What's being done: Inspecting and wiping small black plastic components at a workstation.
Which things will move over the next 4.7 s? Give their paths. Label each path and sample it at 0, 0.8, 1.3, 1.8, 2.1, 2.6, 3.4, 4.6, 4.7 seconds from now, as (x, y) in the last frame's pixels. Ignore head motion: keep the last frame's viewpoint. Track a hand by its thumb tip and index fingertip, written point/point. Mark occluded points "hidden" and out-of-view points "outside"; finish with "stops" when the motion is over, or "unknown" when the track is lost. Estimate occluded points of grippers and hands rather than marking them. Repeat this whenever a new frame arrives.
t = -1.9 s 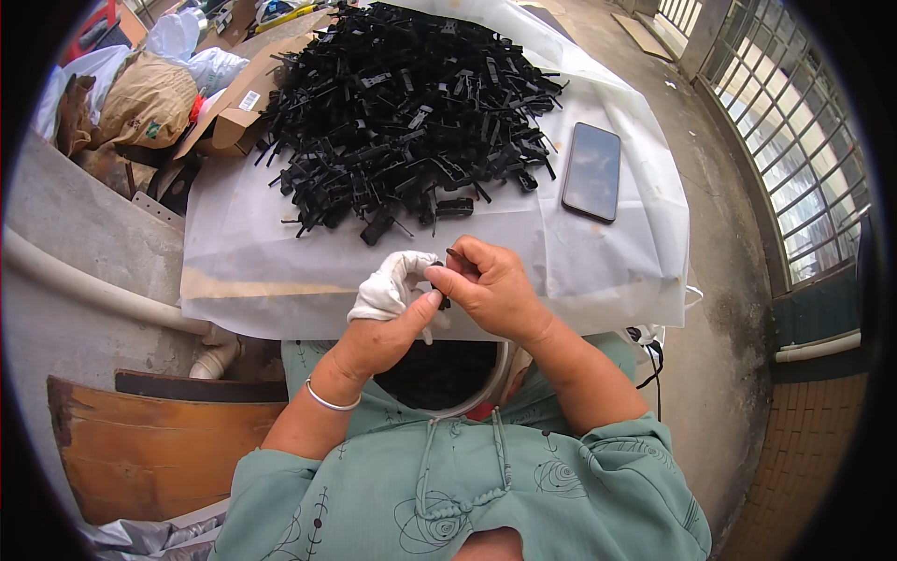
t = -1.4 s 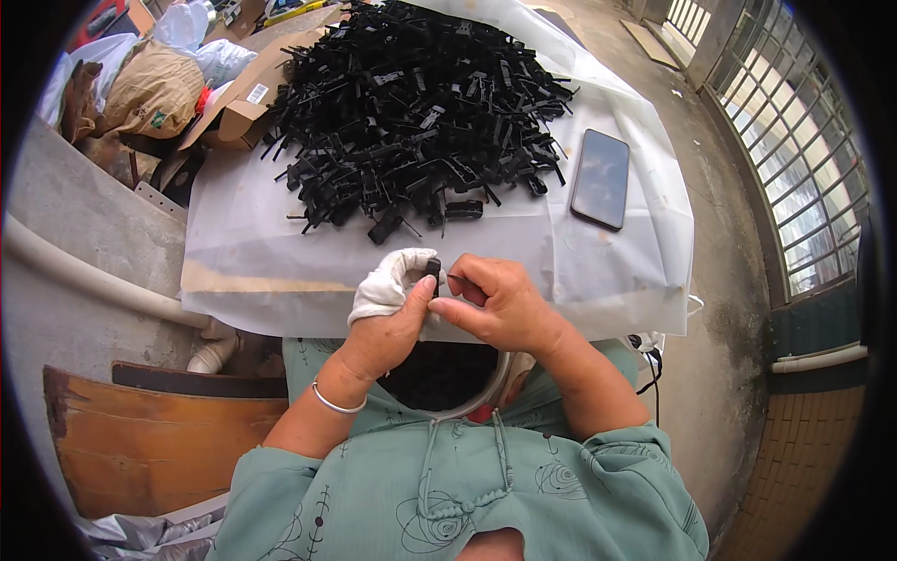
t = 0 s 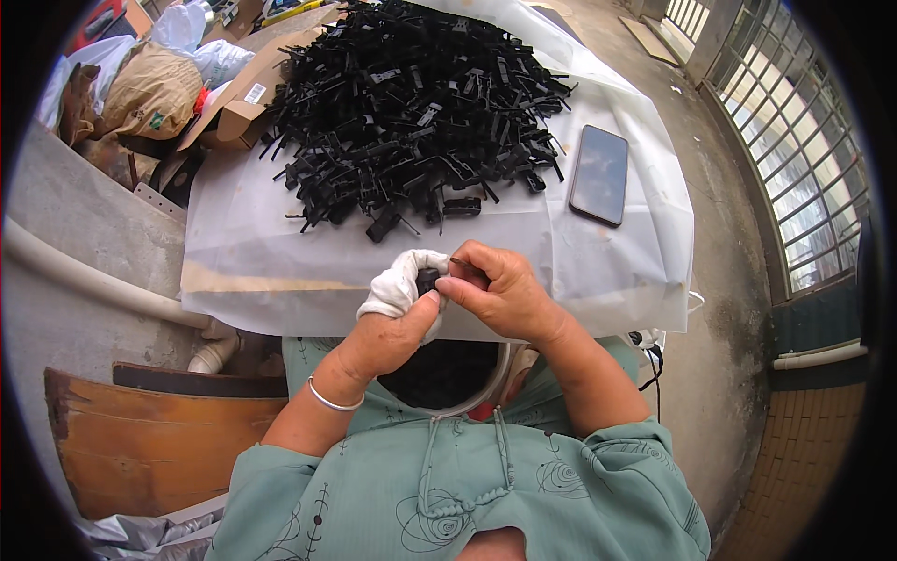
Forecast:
black plastic component: (461, 208) (458, 211) (433, 258) (438, 264) (437, 267) (430, 270) (412, 273) hidden hidden
left hand: (435, 297)/(448, 268) (421, 284)/(420, 259) (437, 280)/(440, 250) (440, 285)/(441, 256) (440, 283)/(437, 256) (433, 282)/(433, 255) (415, 278)/(424, 244) (388, 231)/(376, 211) (390, 233)/(379, 212)
right hand: (443, 283)/(455, 276) (475, 224)/(484, 204) (448, 305)/(444, 271) (448, 273)/(459, 279) (447, 275)/(452, 287) (436, 271)/(442, 288) (442, 287)/(446, 271) (446, 271)/(460, 291) (447, 269)/(461, 284)

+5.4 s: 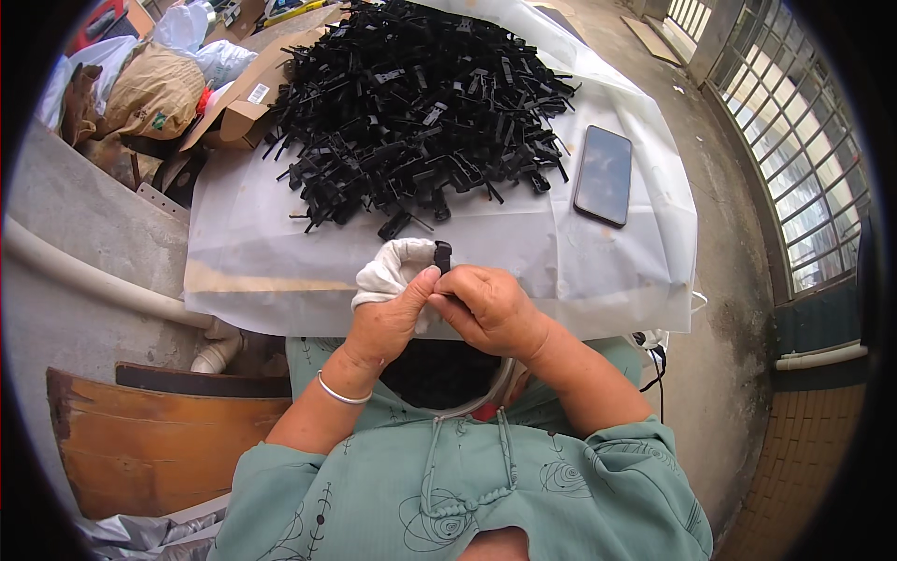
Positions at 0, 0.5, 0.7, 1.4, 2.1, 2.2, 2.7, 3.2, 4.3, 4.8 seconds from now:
small metal trimming blade: hidden (454, 301) (483, 257) (469, 261) (463, 270) (462, 271) (466, 266) hidden (469, 279) (450, 277)
black plastic component: (442, 258) (447, 278) (457, 310) (442, 284) (436, 274) (423, 267) (427, 285) (429, 284) hidden hidden
black plastic component: (395, 224) (395, 224) (395, 224) (395, 224) (395, 224) (395, 224) (395, 224) (395, 224) (414, 229) (409, 251)
left hand: (429, 271)/(426, 252) (440, 289)/(447, 270) (452, 311)/(456, 287) (444, 300)/(447, 275) (437, 285)/(431, 253) (432, 280)/(428, 249) (436, 302)/(450, 272) (437, 300)/(441, 281) (410, 242)/(406, 219) (410, 255)/(415, 250)
right hand: (435, 300)/(442, 293) (428, 318)/(438, 305) (446, 275)/(469, 266) (449, 280)/(461, 274) (444, 279)/(452, 288) (451, 286)/(454, 288) (445, 286)/(454, 281) (441, 292)/(445, 300) (459, 277)/(463, 268) (451, 286)/(454, 272)

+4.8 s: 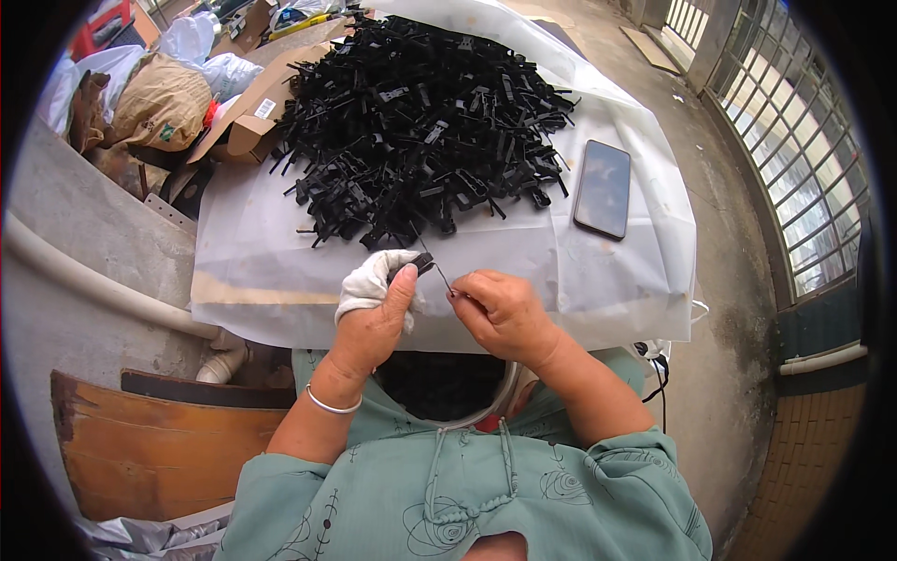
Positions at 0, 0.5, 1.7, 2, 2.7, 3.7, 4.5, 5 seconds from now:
black plastic component: (415, 266) (417, 272) (447, 294) (443, 292) (434, 296) hidden hidden hidden
left hand: (416, 270)/(420, 266) (433, 284)/(403, 245) (449, 306)/(451, 279) (447, 304)/(442, 275) (442, 316)/(453, 284) (396, 237)/(378, 212) (453, 294)/(455, 268) (446, 293)/(442, 263)
right hand: (455, 300)/(458, 287) (452, 298)/(458, 309) (453, 294)/(458, 312) (450, 291)/(453, 306) (458, 300)/(461, 298) (455, 293)/(472, 305) (460, 279)/(468, 292) (452, 283)/(458, 298)

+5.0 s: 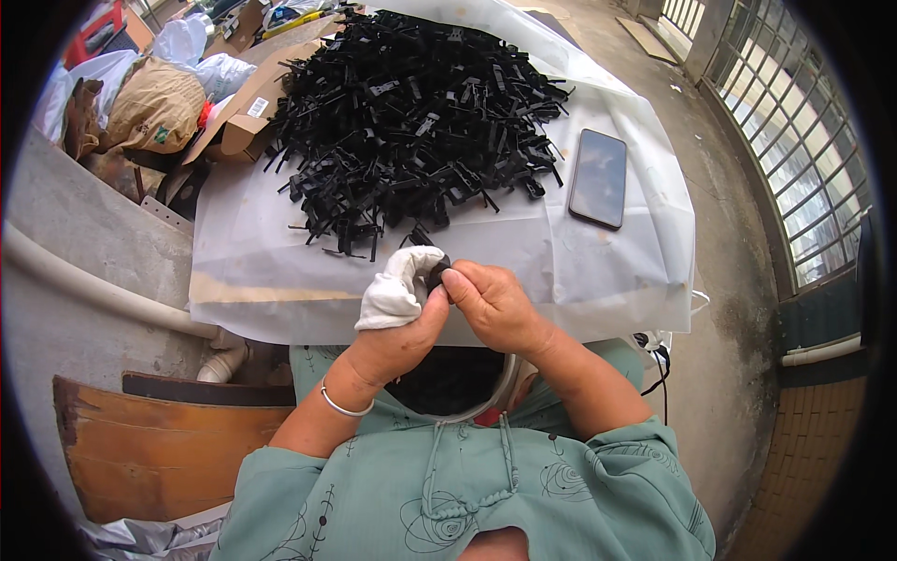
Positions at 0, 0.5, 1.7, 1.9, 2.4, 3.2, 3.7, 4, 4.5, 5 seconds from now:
black plastic component: (421, 238) (421, 238) (434, 245) (433, 242) (448, 274) (429, 266) (431, 285) (432, 290) (422, 331) hidden
left hand: (440, 287)/(435, 256) (439, 296)/(451, 263) (418, 253)/(431, 230) (436, 258)/(432, 229) (453, 292)/(454, 258) (435, 279)/(432, 248) (438, 298)/(450, 275) (434, 304)/(444, 279) (405, 270)/(401, 245) (427, 257)/(426, 232)
right hand: (446, 275)/(452, 291) (450, 289)/(460, 285) (460, 274)/(475, 283) (445, 296)/(460, 290) (456, 274)/(468, 290) (452, 280)/(456, 285) (450, 289)/(456, 281) (442, 296)/(449, 308) (458, 277)/(471, 297) (433, 301)/(455, 296)

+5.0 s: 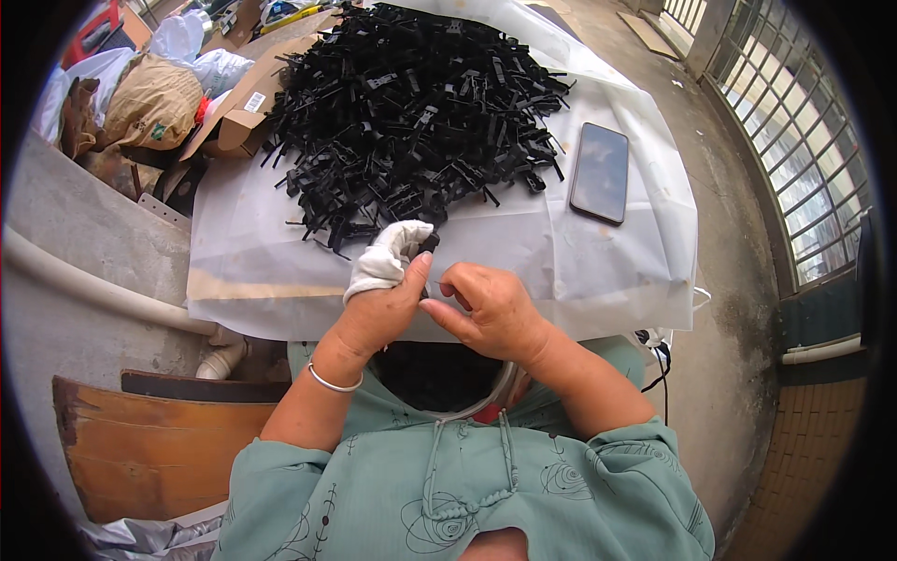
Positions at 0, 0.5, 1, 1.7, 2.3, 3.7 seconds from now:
small metal trimming blade: (456, 270) (458, 269) (459, 269) (469, 255) (477, 243) hidden
black plastic component: (425, 250) (441, 270) (424, 262) (436, 281) hidden hidden
left hand: (425, 252)/(425, 228) (445, 287)/(443, 265) (434, 275)/(432, 250) (436, 294)/(446, 267) (427, 229)/(424, 194) (447, 280)/(448, 257)
right hand: (432, 298)/(454, 293) (450, 275)/(460, 294) (452, 278)/(455, 285) (444, 287)/(450, 300) (472, 253)/(480, 267) (451, 267)/(459, 286)

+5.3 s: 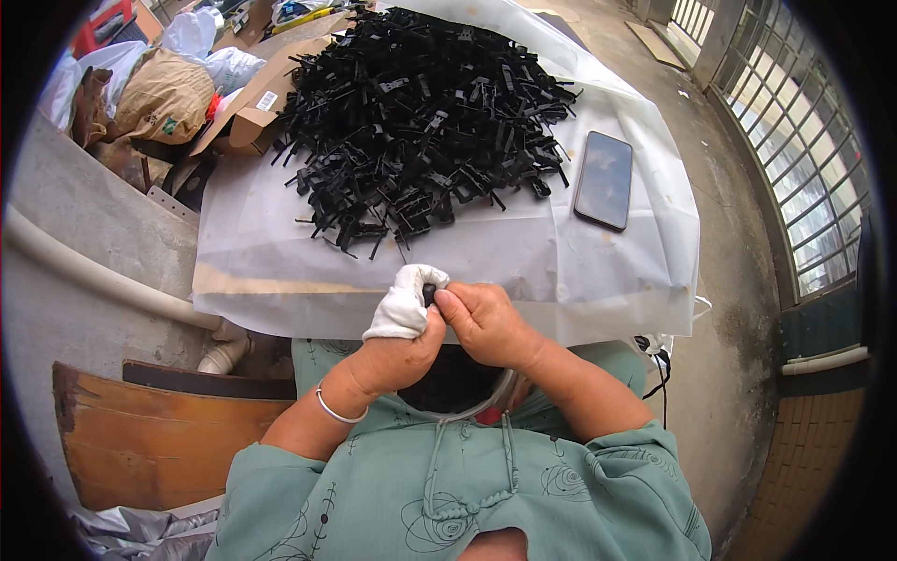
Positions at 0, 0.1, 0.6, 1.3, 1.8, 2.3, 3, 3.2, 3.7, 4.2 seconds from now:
black plastic component: hidden hidden hidden hidden hidden (452, 287) (439, 282) (419, 267) (434, 292) (434, 293)
left hand: (430, 310)/(439, 281) (426, 312)/(435, 284) (431, 309)/(434, 281) (410, 279)/(408, 257) (396, 206)/(392, 175) (446, 301)/(452, 265) (443, 293)/(443, 265) (429, 277)/(426, 245) (441, 310)/(454, 280) (440, 307)/(446, 282)
right hand: (438, 294)/(446, 309) (434, 296)/(440, 311) (432, 294)/(440, 311) (461, 276)/(470, 303) (456, 276)/(467, 289) (447, 282)/(465, 292) (447, 282)/(446, 298) (455, 291)/(455, 290) (446, 301)/(461, 297) (443, 298)/(449, 310)

